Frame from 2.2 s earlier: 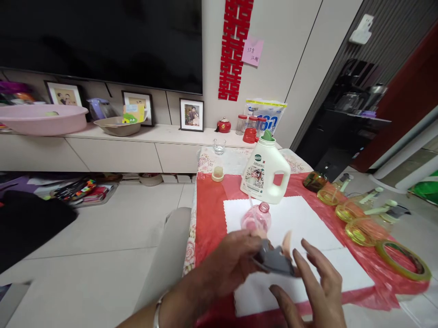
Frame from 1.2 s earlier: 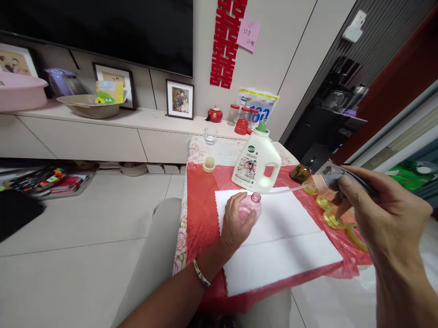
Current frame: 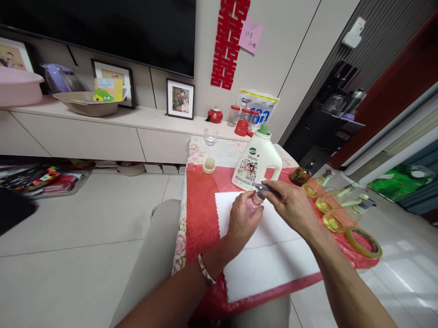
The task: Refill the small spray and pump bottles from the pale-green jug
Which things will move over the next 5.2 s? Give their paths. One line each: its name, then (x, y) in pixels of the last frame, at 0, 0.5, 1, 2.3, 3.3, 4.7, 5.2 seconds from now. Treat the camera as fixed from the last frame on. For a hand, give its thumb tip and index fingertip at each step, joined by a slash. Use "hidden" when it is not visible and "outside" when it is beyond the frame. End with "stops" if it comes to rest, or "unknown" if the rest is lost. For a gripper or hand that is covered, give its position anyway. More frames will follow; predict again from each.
right hand: (264, 192)/(260, 187) (267, 191)/(263, 183) (265, 194)/(259, 188) (260, 197)/(261, 192) (262, 200)/(259, 187) (255, 203)/(256, 199) (255, 201)/(254, 198)

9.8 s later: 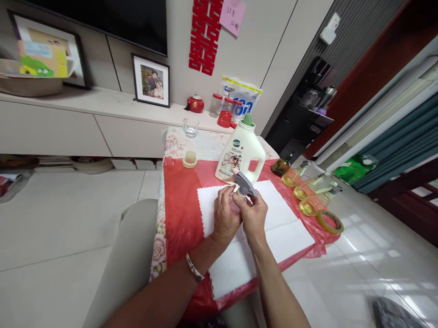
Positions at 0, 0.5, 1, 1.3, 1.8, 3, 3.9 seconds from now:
grey trigger spray head: (244, 184) (247, 185) (262, 187) (298, 171) (309, 168) (311, 175) (311, 175)
round pink translucent bottle: (235, 205) (236, 207) (245, 210) (273, 198) (292, 189) (292, 192) (292, 192)
left hand: (240, 199)/(235, 187) (241, 211)/(232, 192) (249, 221)/(242, 193) (247, 220)/(245, 197) (241, 218)/(247, 203) (237, 218)/(248, 216) (243, 155)/(240, 130)
right hand: (234, 194)/(240, 190) (242, 194)/(244, 184) (253, 196)/(255, 195) (289, 182)/(291, 180) (302, 175)/(309, 177) (252, 230)/(247, 224) (288, 211)/(281, 201)

